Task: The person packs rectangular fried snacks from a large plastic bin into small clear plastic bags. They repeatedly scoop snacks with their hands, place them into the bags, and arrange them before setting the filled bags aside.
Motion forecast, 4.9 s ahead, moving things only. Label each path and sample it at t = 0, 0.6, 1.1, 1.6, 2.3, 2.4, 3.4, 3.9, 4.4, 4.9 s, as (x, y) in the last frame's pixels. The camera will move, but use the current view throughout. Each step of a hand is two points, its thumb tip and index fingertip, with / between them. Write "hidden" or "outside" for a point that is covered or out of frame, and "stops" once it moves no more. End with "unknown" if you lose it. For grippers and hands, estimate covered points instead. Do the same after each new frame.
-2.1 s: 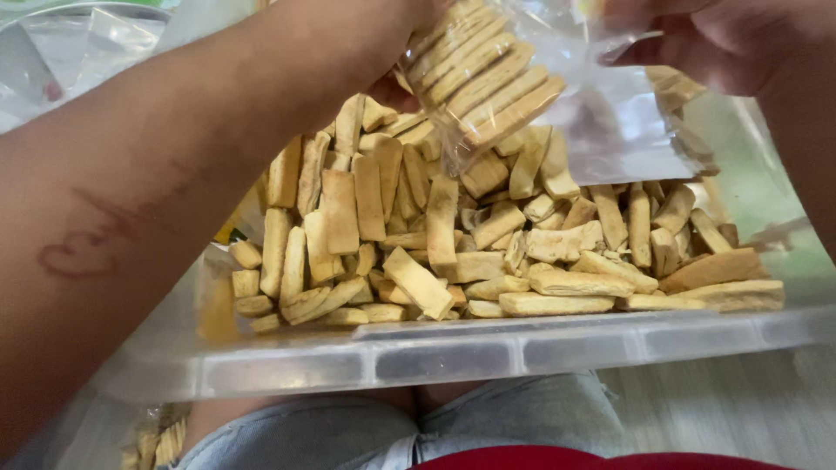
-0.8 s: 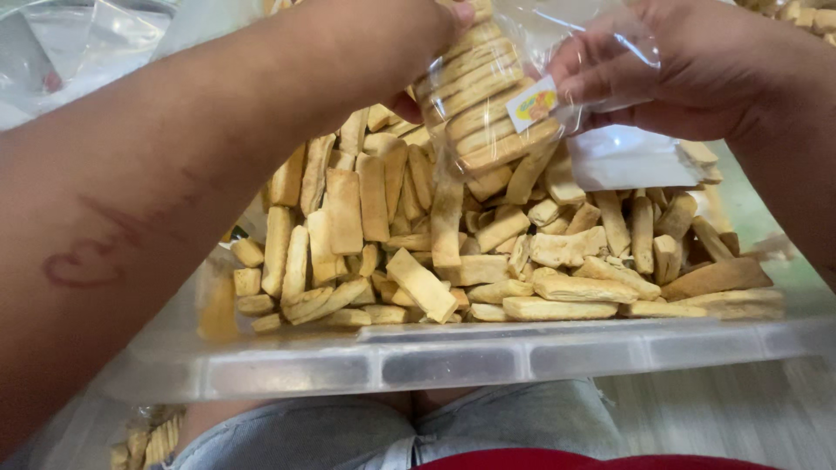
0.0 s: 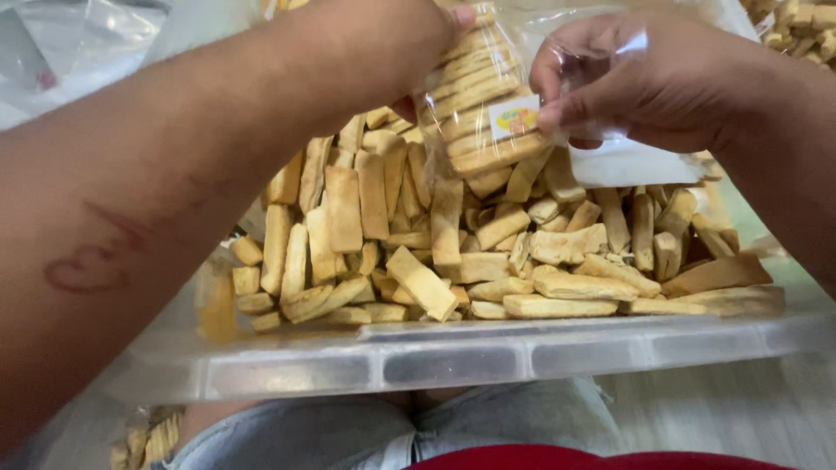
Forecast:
clear bag filled with snacks: (486, 94) (495, 105) (495, 131) (489, 140) (495, 141) (495, 138) hidden hidden hidden hidden
small white printed label: (515, 117) (519, 115) (520, 149) (499, 160) (495, 167) (494, 165) hidden hidden hidden hidden
empty clear plastic bag: hidden hidden hidden hidden hidden hidden (579, 119) (593, 116) (602, 102) (637, 45)
left hand: (470, 15)/(455, 65) (515, 36)/(496, 73) (519, 121)/(508, 74) (506, 128)/(491, 87) (499, 159)/(493, 81) (494, 156)/(483, 80) (524, 110)/(508, 48) (514, 102)/(498, 36) (499, 82)/(470, 35) (645, 154)/(599, 20)
right hand: (545, 124)/(557, 110) (556, 72)/(568, 68) (567, 89)/(561, 94) (549, 114)/(528, 131) (549, 114)/(528, 102) (543, 100)/(526, 82) unknown

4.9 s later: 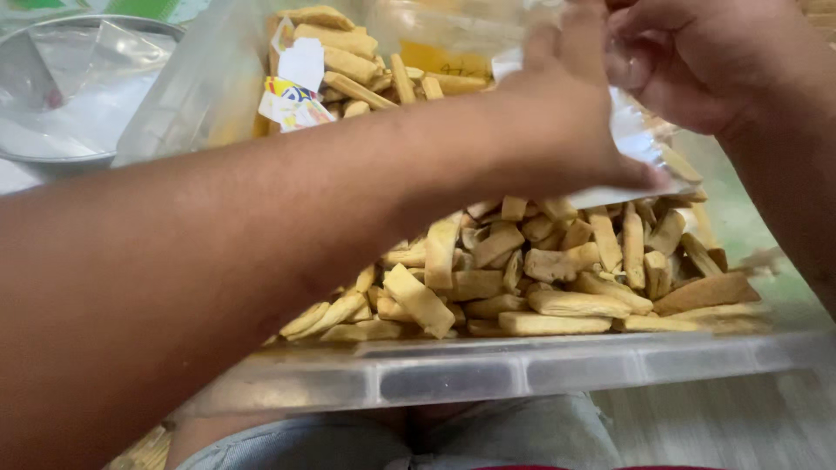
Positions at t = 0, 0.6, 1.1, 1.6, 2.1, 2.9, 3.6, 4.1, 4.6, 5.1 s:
empty clear plastic bag: (614, 63) (575, 82) (574, 106) (613, 109) (599, 133) (569, 100) (552, 112) (562, 121) (582, 116) (590, 104)
left hand: (634, 165)/(588, 34) (551, 79)/(537, 49) outside/(538, 36) (563, 51)/(538, 101) (527, 82)/(529, 99) (500, 88)/(520, 81) (513, 104)/(533, 102) (497, 97)/(519, 97) (512, 123)/(517, 98) (503, 137)/(507, 73)
right hand: (618, 20)/(622, 12) (593, 11)/(600, 36) (586, 3)/(571, 24) outside/(619, 13) (605, 69)/(599, 117) (594, 79)/(520, 49) (581, 114)/(516, 67) (581, 140)/(511, 74) (579, 145)/(509, 82) (583, 144)/(527, 66)

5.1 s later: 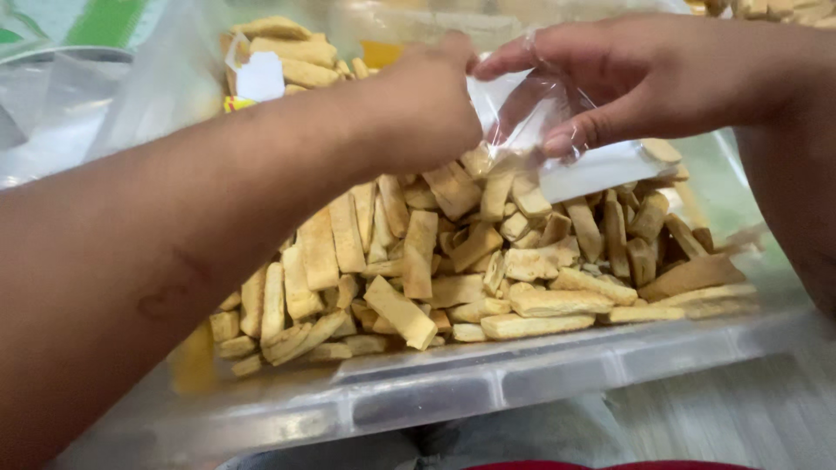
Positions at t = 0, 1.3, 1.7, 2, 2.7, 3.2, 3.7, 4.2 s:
empty clear plastic bag: (525, 107) (526, 99) (522, 109) (522, 110) (514, 101) (500, 113) (498, 86) (513, 87)
left hand: (474, 136)/(472, 70) (506, 152)/(449, 134) (494, 145)/(457, 137) (473, 134)/(446, 129) (479, 130)/(433, 176) (447, 133)/(441, 145) (503, 156)/(525, 56) (535, 130)/(540, 87)
right hand: (555, 136)/(491, 60) (518, 154)/(476, 63) (518, 164)/(478, 75) (518, 164)/(482, 74) (569, 179)/(505, 54) (515, 186)/(469, 116) (516, 205)/(484, 123) (494, 192)/(505, 141)

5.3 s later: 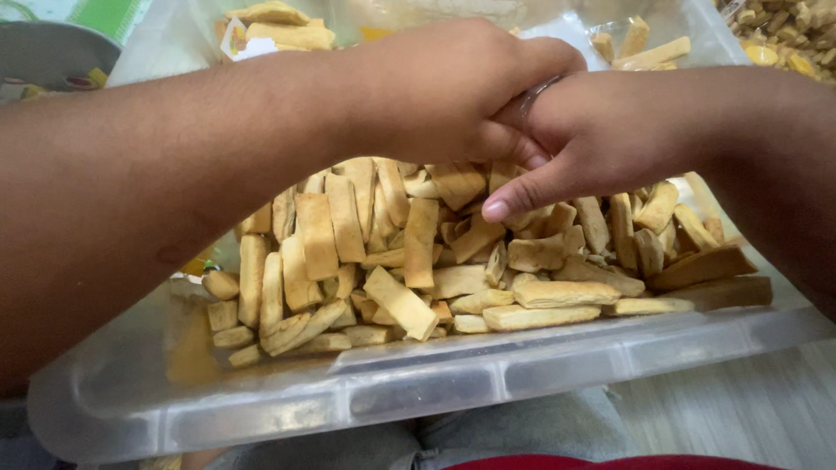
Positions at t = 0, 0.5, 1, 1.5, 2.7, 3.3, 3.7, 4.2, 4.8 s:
empty clear plastic bag: (530, 102) (551, 107) (517, 83) (499, 78) (498, 81) (495, 110) (492, 110) (487, 112) (486, 120)
left hand: (534, 167)/(574, 85) (561, 169)/(598, 60) outside (487, 10)/(481, 44) (454, 41)/(445, 73) (448, 100)/(445, 114) (448, 102)/(446, 117) (452, 74)/(437, 88) (452, 88)/(435, 111)
right hand: (503, 209)/(544, 189) (546, 239)/(525, 178) (550, 238)/(491, 87) (489, 210)/(454, 83) (499, 205)/(456, 69) (503, 225)/(417, 121) (503, 226)/(409, 129) (507, 224)/(426, 121) (510, 230)/(431, 129)

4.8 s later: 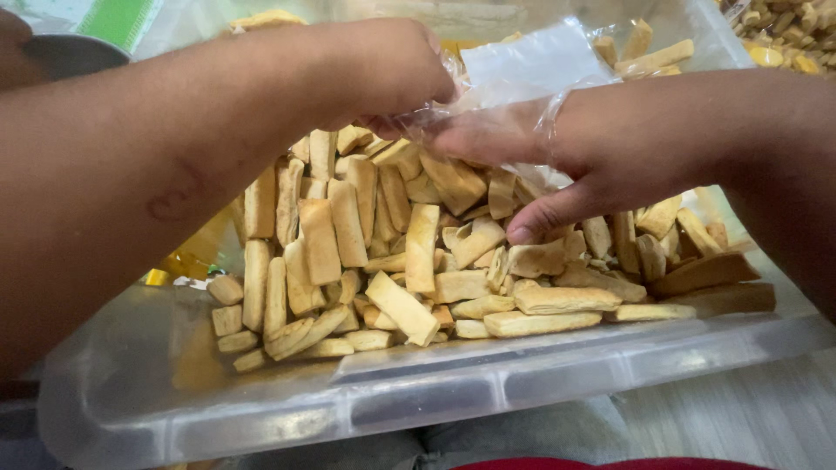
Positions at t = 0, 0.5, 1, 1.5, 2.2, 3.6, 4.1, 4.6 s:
empty clear plastic bag: (486, 128) (486, 132) (487, 99) (487, 104) (488, 115) stops
left hand: (452, 96)/(435, 119) (453, 98)/(436, 112) (460, 63)/(469, 91) (470, 79)/(472, 101) (462, 85)/(463, 108) (462, 92)/(460, 101) stops
right hand: (510, 240)/(430, 138) (500, 246)/(413, 141) (493, 226)/(420, 107) (497, 221)/(421, 120) (512, 228)/(429, 135) (508, 229)/(420, 137) (510, 228)/(415, 137) (510, 237)/(422, 138)

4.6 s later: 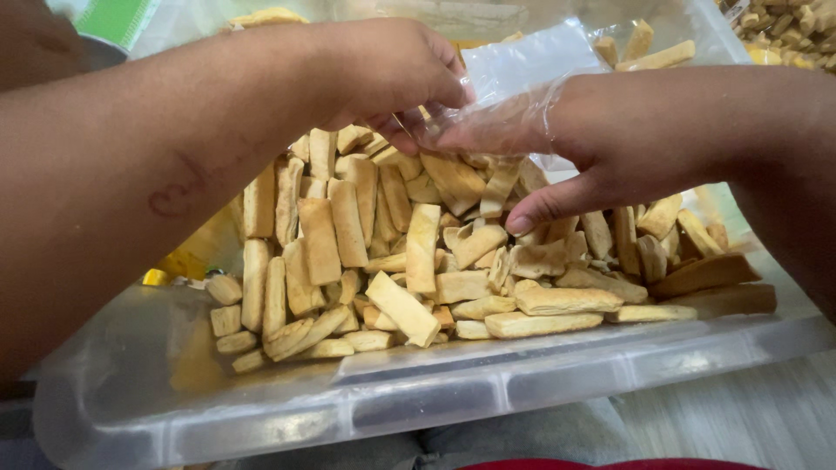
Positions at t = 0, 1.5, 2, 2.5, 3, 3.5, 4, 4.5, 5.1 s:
left hand: (466, 98)/(461, 103) (468, 102)/(462, 107) (469, 102)/(464, 108) (469, 102)/(462, 110) (470, 103)/(464, 110) (469, 104)/(465, 111) (467, 109)/(463, 112) (468, 102)/(466, 114) (432, 105)/(435, 136)
right hand: (510, 237)/(423, 138) (515, 237)/(423, 142) (515, 243)/(429, 143) (515, 242)/(433, 149) (517, 240)/(433, 149) (517, 239)/(438, 150) (518, 238)/(434, 153) (506, 242)/(424, 139) (532, 245)/(428, 105)

